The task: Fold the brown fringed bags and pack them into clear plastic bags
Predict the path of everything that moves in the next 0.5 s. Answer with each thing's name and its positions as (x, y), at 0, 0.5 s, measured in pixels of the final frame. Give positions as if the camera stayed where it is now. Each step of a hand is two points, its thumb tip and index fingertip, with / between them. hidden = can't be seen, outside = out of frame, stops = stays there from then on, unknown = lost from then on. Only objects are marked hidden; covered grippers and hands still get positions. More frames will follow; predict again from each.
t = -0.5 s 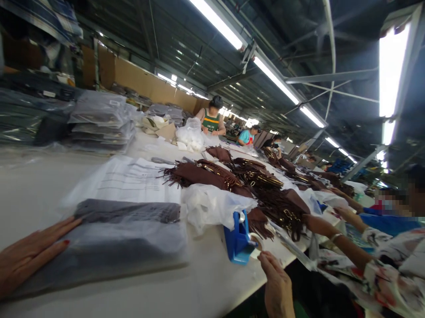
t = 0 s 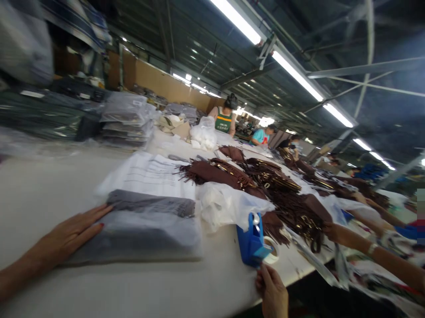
right hand: (266, 265)/(263, 270) (150, 234)/(157, 241)

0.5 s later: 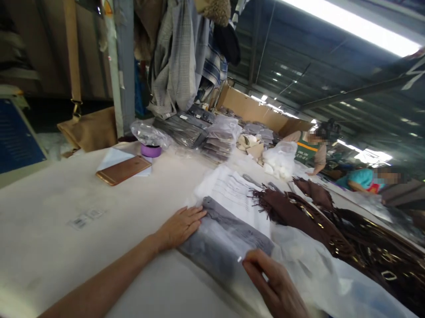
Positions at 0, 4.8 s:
fringed bag packed in clear plastic: (222, 240) (188, 175)
left hand: (199, 223)/(206, 214) (262, 267)/(248, 233)
right hand: (246, 270)/(247, 281) (304, 227)/(279, 217)

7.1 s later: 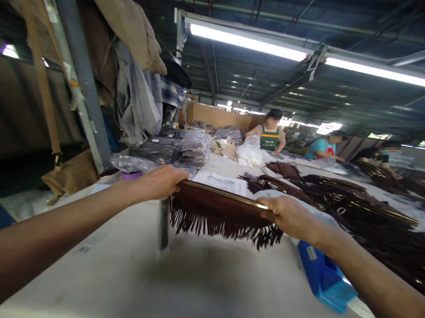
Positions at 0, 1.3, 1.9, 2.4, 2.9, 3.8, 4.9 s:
brown fringed bag: (222, 212) (202, 251) (194, 261) (201, 257) (200, 256) (197, 255) (200, 252)
narrow clear plastic sleeve: (163, 225) (163, 225) (163, 225) (163, 225) (111, 279) (129, 309) (129, 309)
left hand: (175, 186)/(179, 188) (200, 270)/(223, 256) (207, 257)/(219, 240) (205, 254)/(212, 236) (139, 233)/(136, 235) (130, 250)/(133, 267) (129, 272)/(134, 271)

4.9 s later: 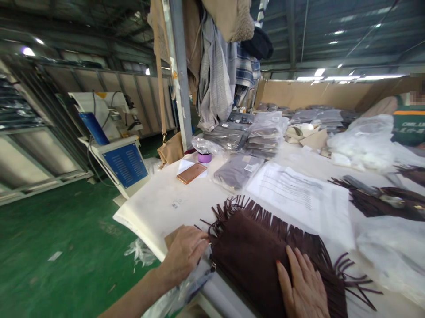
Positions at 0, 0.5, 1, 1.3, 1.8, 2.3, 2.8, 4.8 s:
brown fringed bag: (269, 261) (267, 259) (265, 256) (263, 257) (260, 254) (259, 254) (261, 258) hidden
left hand: (201, 242)/(204, 242) (216, 244)/(208, 248) (222, 238)/(213, 246) (226, 233)/(227, 246) (229, 248)/(230, 243) (228, 215)/(234, 220) (238, 215)/(239, 206) unknown
right hand: (287, 280)/(277, 263) (283, 279)/(279, 261) (282, 279)/(278, 261) (283, 277)/(279, 254) (283, 275)/(281, 250) unknown

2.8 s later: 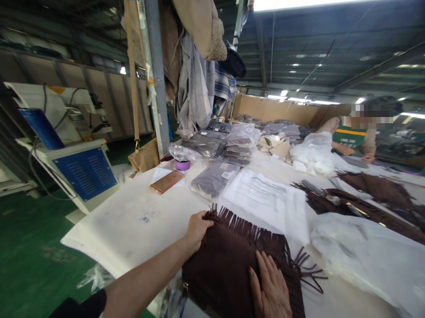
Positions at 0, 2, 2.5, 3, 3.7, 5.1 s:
brown fringed bag: (236, 265) hidden hidden (245, 259) (243, 274) (248, 224)

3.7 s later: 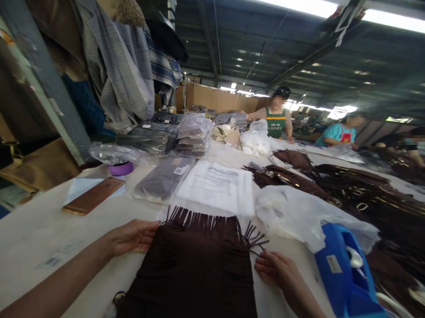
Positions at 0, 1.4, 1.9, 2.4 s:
brown fringed bag: (196, 274) (201, 219) (205, 239) (199, 282)
right hand: (262, 247)/(260, 256) (230, 214)/(215, 220) (226, 265)/(212, 251) unknown

